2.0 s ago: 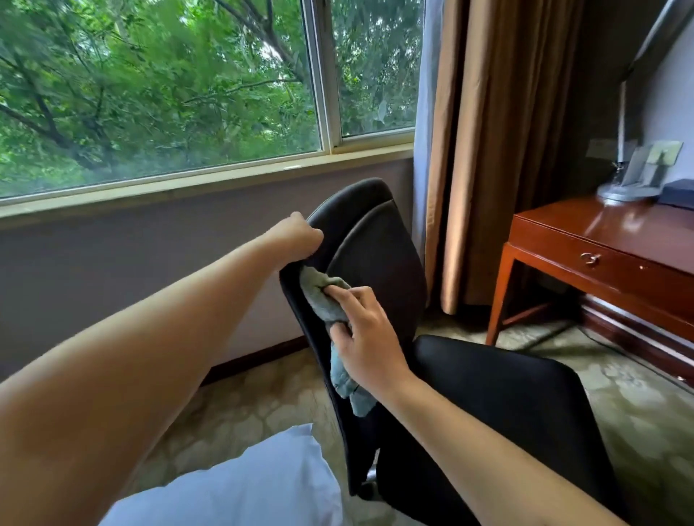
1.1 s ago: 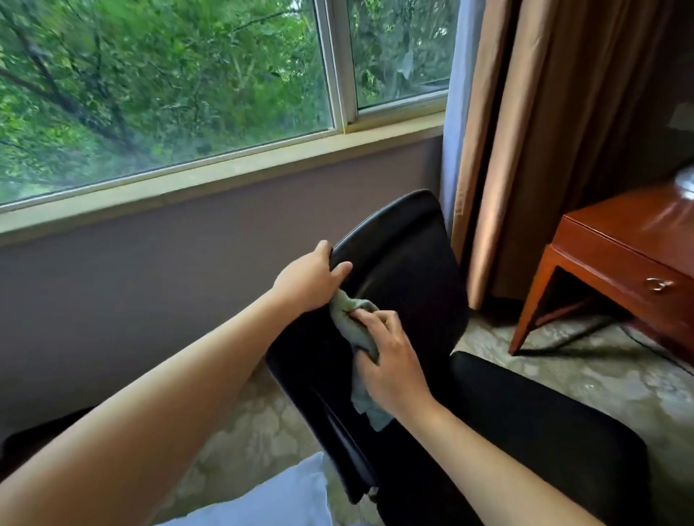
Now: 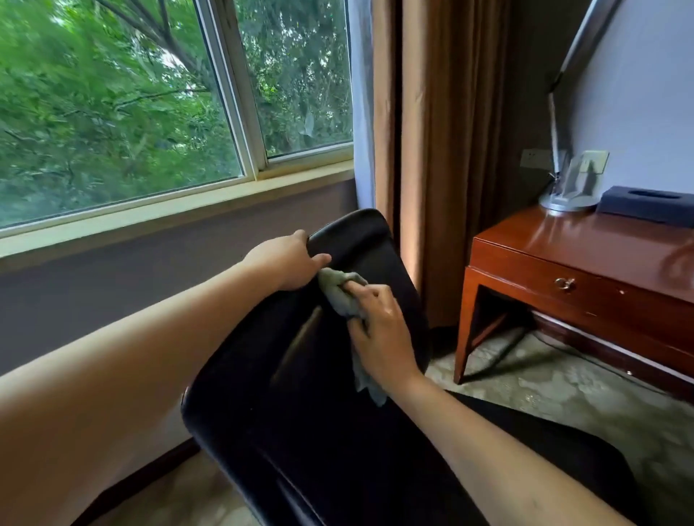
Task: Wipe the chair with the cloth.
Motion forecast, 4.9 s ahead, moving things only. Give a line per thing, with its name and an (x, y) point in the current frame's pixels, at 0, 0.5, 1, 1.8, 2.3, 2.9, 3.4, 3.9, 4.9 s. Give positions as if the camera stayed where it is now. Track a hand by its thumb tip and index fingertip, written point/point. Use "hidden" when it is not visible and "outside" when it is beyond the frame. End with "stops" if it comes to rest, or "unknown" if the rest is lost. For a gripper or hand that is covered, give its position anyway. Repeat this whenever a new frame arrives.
green cleaning cloth: (351, 314) (386, 302) (402, 314) (411, 439) (352, 319) (359, 367) (387, 471) (341, 439) outside
black leather swivel chair: (380, 434) (379, 418) (375, 418) (377, 429) (381, 451) (391, 471) (393, 453) (402, 482) outside
left hand: (328, 253)/(302, 245) (329, 251)/(307, 242) (329, 252)/(306, 243) (330, 251)/(308, 243) (328, 249)/(306, 242) (329, 253)/(306, 242) (327, 252)/(304, 241) (302, 305)/(291, 253) (262, 349)/(264, 296)
right hand: (356, 319)/(346, 285) (386, 278)/(382, 252) (406, 291)/(412, 269) (411, 411)/(414, 393) (349, 300)/(344, 265) (357, 341)/(364, 304) (387, 445)/(397, 406) (340, 427)/(340, 389) outside

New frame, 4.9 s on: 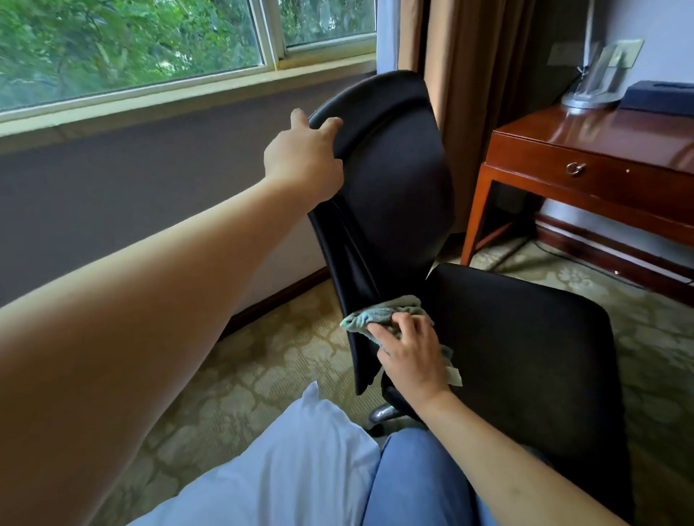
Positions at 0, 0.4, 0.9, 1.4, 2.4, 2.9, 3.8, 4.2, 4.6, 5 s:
green cleaning cloth: (390, 320) (395, 344) (413, 396) (417, 316) (400, 345) (429, 269) (422, 285) (417, 305) (449, 234) (428, 150)
black leather swivel chair: (434, 293) (434, 297) (435, 280) (428, 262) (449, 269) (419, 265) (432, 257) (429, 256) (426, 244) (418, 238)
left hand: (334, 156)/(333, 114) (338, 155)/(336, 114) (383, 163)/(381, 124) (422, 186)/(409, 154) (451, 212)/(449, 181) (458, 202)/(463, 188) (452, 199)/(460, 182) (446, 199)/(454, 183) (448, 187)/(447, 182) (425, 141)/(417, 120)
right hand: (389, 346)/(374, 325) (389, 373)/(380, 349) (413, 372)/(413, 369) (432, 289)/(423, 290) (409, 318)/(406, 316) (439, 257)/(442, 254) (436, 257)/(421, 263) (421, 282)/(416, 285) (447, 224)/(440, 214) (428, 141)/(414, 129)

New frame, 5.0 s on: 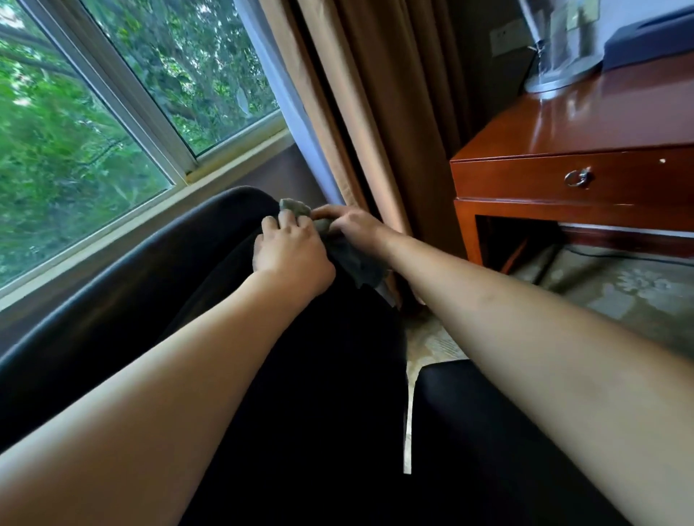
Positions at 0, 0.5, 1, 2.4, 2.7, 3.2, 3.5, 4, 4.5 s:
green cleaning cloth: (342, 247) (409, 374) outside (473, 524) (435, 487) (419, 484) (453, 446) (398, 480) (466, 419)
black leather swivel chair: (352, 412) (349, 413) outside (421, 432) (435, 405) (440, 399) (439, 400) (441, 395) (437, 387)
left hand: (315, 253)/(298, 224) (319, 271)/(294, 253) (391, 372)/(372, 324) (391, 525)/(403, 504) outside outside/(370, 499) (383, 509)/(366, 488) stops
right hand: (334, 237)/(313, 226) (388, 343)/(382, 344) (459, 521)/(438, 514) outside/(462, 503) (458, 503)/(430, 468) (425, 511)/(397, 482) (470, 463)/(450, 440) (393, 499)/(373, 476) (471, 441)/(462, 417)

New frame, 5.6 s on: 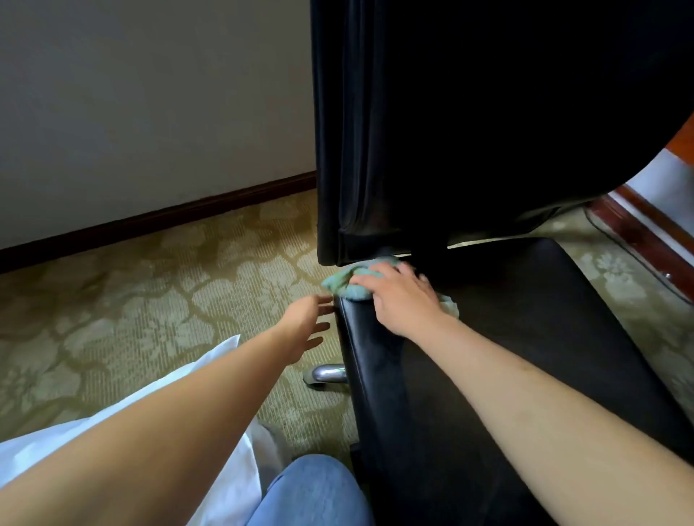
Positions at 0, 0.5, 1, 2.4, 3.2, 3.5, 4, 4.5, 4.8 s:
green cleaning cloth: (369, 280) (379, 305) (365, 320) (375, 298) (358, 423) (363, 420) (388, 466) (370, 450) (358, 485)
black leather swivel chair: (466, 233) (456, 249) (464, 288) (439, 275) (436, 302) (448, 326) (463, 344) (477, 341) (485, 330)
left hand: (320, 300)/(336, 299) (318, 306)/(346, 308) (323, 348)/(350, 358) (291, 310)/(300, 310) (333, 324)/(346, 334) (337, 347)/(344, 347) (370, 409)/(346, 370) (365, 384)/(347, 352) (363, 363)/(347, 335)
right hand: (381, 293)/(353, 274) (389, 325)/(357, 309) (381, 338)/(352, 316) (331, 346)/(332, 333) (349, 474)/(344, 462) (342, 463)/(335, 446) (357, 522)/(347, 507) (329, 501)/(330, 488) outside

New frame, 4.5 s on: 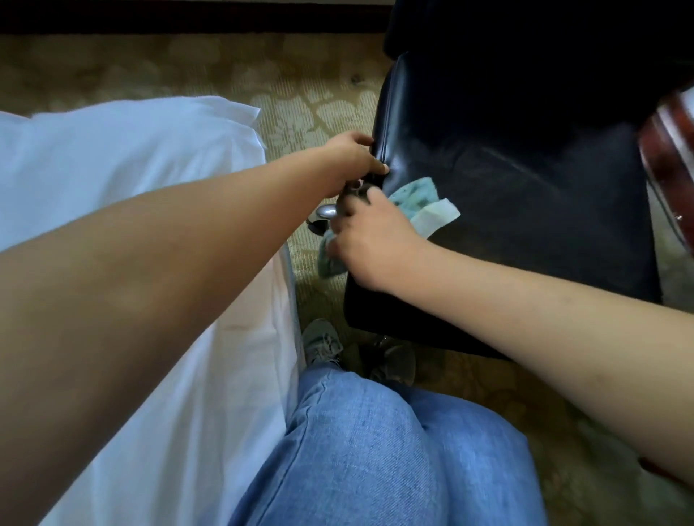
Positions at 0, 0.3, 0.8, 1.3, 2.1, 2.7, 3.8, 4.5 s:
green cleaning cloth: (385, 217) (368, 239) (371, 225) (446, 139) (454, 130) (436, 179) (534, 113) (515, 105)
black leather swivel chair: (520, 136) (532, 128) (547, 122) (549, 105) (541, 85) (537, 80) (487, 58) (455, 49)
left hand: (389, 169)/(375, 144) (392, 150)/(378, 128) (392, 142)/(382, 127) (385, 149)/(378, 135) (388, 196)/(375, 173) (406, 227)/(358, 186) (447, 145)/(425, 126) (473, 140)/(460, 95)
right hand: (338, 248)/(338, 247) (348, 276)/(337, 282) (359, 264)/(333, 251) (455, 160)/(428, 131) (467, 142)/(449, 122) (451, 203)/(428, 167) (541, 123)/(541, 94) (519, 126)/(516, 94)

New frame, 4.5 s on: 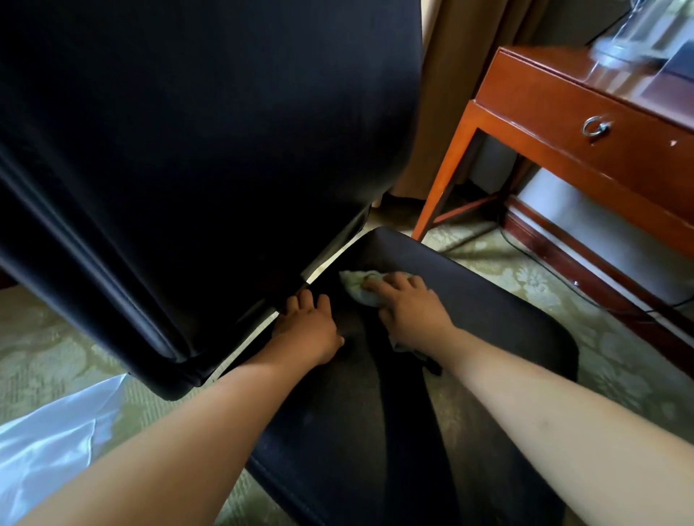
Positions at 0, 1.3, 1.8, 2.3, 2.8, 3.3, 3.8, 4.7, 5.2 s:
green cleaning cloth: (371, 291) (414, 240) (401, 245) (403, 237) (464, 270) (502, 298) (473, 279) (589, 372) (438, 274)
black leather swivel chair: (298, 266) (315, 249) (309, 247) (316, 250) (317, 256) (313, 258) (324, 272) (358, 280) (332, 276)
left hand: (343, 336)/(320, 296) (343, 335)/(348, 265) (340, 336)/(345, 268) (342, 336)/(348, 268) (341, 336)/(345, 268) (341, 335)/(346, 268) (422, 307)/(423, 262) (424, 303)/(413, 269) (409, 298)/(397, 277)
right hand: (381, 308)/(369, 280) (411, 240)/(409, 227) (384, 231)/(374, 228) (399, 221)/(392, 223) (451, 245)/(447, 254) (476, 267)/(475, 272) (465, 247)/(446, 245) (586, 333)/(560, 319) (419, 282)/(405, 262)

